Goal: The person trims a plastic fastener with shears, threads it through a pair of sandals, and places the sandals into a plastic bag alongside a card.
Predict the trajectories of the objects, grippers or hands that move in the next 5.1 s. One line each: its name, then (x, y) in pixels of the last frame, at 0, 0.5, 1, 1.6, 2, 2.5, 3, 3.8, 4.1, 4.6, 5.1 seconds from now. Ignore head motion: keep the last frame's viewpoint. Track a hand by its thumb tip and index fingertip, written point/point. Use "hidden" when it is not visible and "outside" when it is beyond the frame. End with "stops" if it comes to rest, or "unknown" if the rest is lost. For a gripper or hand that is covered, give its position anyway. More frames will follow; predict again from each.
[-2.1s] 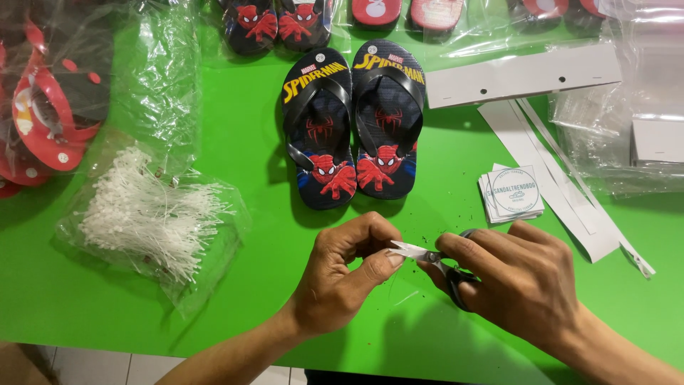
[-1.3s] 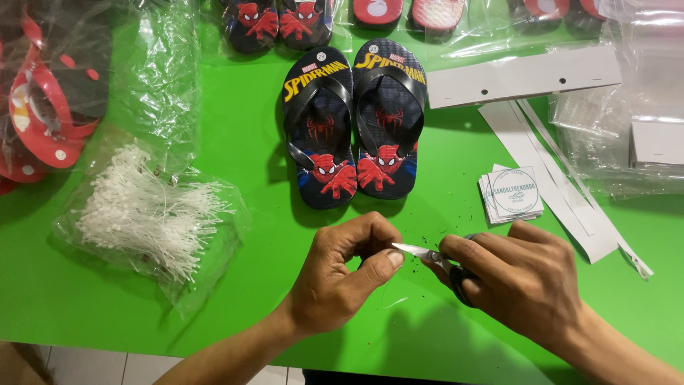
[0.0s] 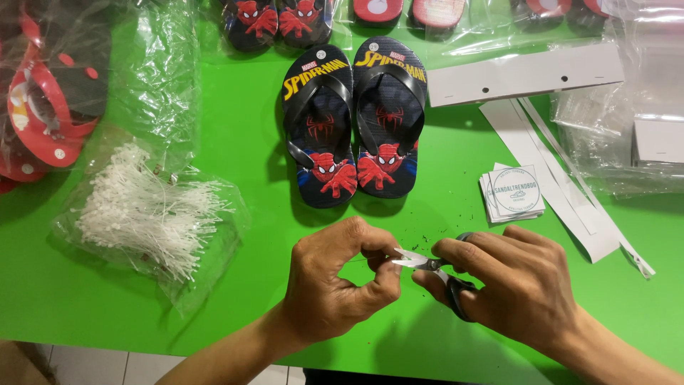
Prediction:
black-handled scissors: (439, 266) (439, 268) (443, 268) (445, 269) (446, 270) (447, 268) (446, 265) (445, 266) (447, 267) (449, 270) (451, 277)
left hand: (392, 259)/(394, 258) (394, 260)/(395, 261) (399, 260)/(404, 256) (399, 255)/(405, 253) (401, 259)/(405, 257) (397, 258)/(404, 259) (393, 258)/(398, 256) (395, 257)/(400, 256) (394, 256)/(400, 257) (400, 252)/(403, 252) (406, 256)/(408, 256)
right hand: (412, 274)/(442, 260) (419, 272)/(444, 265) (419, 273)/(447, 259) (426, 274)/(452, 258) (431, 271)/(454, 258) (449, 264)/(452, 253) (444, 259)/(450, 254) (422, 274)/(449, 258) (433, 269)/(455, 259) (431, 274)/(456, 259) (435, 281)/(457, 265)

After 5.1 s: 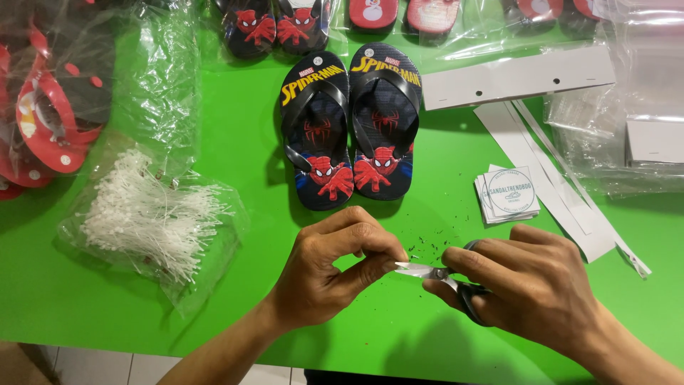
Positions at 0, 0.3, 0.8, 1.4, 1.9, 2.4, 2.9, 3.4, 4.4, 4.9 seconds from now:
black-handled scissors: (445, 277) (444, 277) (444, 278) (444, 278) (444, 276) (444, 275) (442, 263) (442, 261) (517, 290) (530, 283)
left hand: (398, 257)/(401, 256) (399, 256)/(399, 258) (399, 256)/(400, 261) (400, 258)/(401, 260) (399, 256)/(398, 262) (397, 258)/(398, 260) (357, 224)/(359, 225) (384, 253)/(381, 218) (324, 194)/(338, 212) (351, 201)/(350, 212)
right hand: (429, 281)/(451, 266) (428, 281)/(451, 268) (429, 280)/(452, 266) (428, 281)/(454, 269) (426, 282)/(452, 265) (446, 271)/(452, 263) (436, 261)/(448, 251) (443, 247)/(443, 238) (533, 323)/(514, 270) (561, 315)/(527, 259)

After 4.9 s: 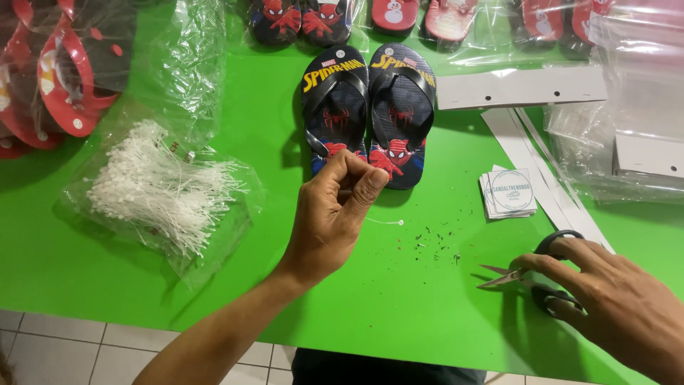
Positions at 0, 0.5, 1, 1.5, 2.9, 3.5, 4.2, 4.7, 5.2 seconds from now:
thin white plastic fastener: (386, 222) (386, 222) (421, 244) (498, 167) (388, 135) (418, 100) (410, 102) (418, 112) (408, 120)
left hand: (382, 177)/(376, 190) (393, 182)/(383, 198) (428, 195)/(412, 209) (419, 217)/(413, 236) (369, 150)/(373, 137) (329, 119)/(331, 114) (343, 126)/(339, 110) (347, 130)/(342, 113) (347, 130)/(342, 111)
right hand: (551, 310)/(523, 256) (549, 310)/(532, 253) (430, 254)/(438, 244) (523, 180)/(530, 163) (418, 151)/(409, 140) (460, 106)/(458, 117) (434, 109)/(436, 110) (453, 114)/(457, 127) (429, 123)/(441, 122)

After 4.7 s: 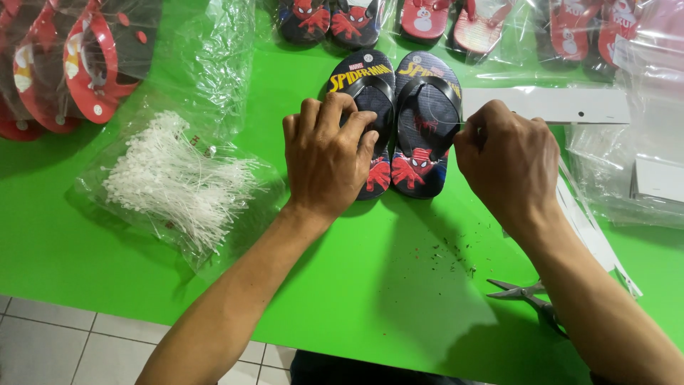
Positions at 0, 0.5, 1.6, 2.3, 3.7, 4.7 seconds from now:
thin white plastic fastener: (447, 123) (437, 130) (422, 114) (412, 117) (408, 125) (407, 129)
left hand: (373, 136)/(371, 118) (372, 136)/(370, 116) (387, 114)/(382, 114) (410, 110)/(403, 108) (409, 109)/(400, 118) (404, 122)/(403, 127)
right hand: (479, 127)/(482, 139) (455, 134)/(467, 134) (430, 116)/(441, 111) (416, 128)/(420, 113) (416, 127)/(416, 125) (413, 130)/(415, 124)

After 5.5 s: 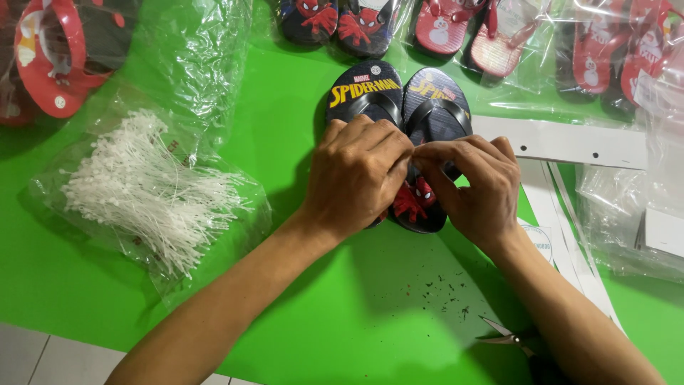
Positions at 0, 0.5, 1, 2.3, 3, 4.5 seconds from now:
clear plastic bag with white header card: (560, 88) (560, 88) (560, 88) (592, 66) (428, 107) (474, 177)
left hand: (407, 153)/(408, 155) (412, 155)/(412, 157) (399, 143)/(397, 143) (424, 189)/(416, 180) (426, 171)/(433, 168) outside
right hand: (417, 157)/(419, 153) (419, 159)/(423, 154) (433, 144)/(438, 139) (567, 128)/(570, 138) (490, 215)/(485, 228) (381, 62)/outside

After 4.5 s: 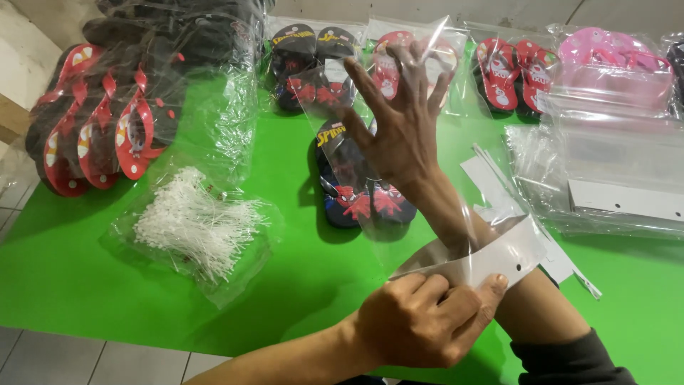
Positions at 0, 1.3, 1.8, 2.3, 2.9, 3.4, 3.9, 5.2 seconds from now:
thin white plastic fastener: hidden hidden hidden hidden (458, 204) (502, 195) hidden hidden
pair of black Spider-Man sandals: (366, 173) (366, 173) (368, 179) (420, 152) (480, 206) (512, 204) (475, 198) (414, 171)
clear plastic bag with white header card: (411, 160) (342, 111) (298, 73) (297, 76) (362, 124) (374, 113) (378, 141) (344, 119)
left hand: (482, 294)/(503, 278) (382, 152)/(394, 138) (293, 112)/(325, 82) (298, 113)/(326, 82) (426, 157)/(420, 138) (380, 143)/(403, 117) (433, 173)/(447, 146) (393, 148)/(391, 141)
right hand: (342, 107)/(348, 62) (366, 224)/(370, 226) (393, 161)/(348, 142) (449, 171)/(438, 141) (500, 198)/(504, 178) (533, 205)/(542, 190) (471, 185)/(485, 176) (401, 174)/(409, 162)

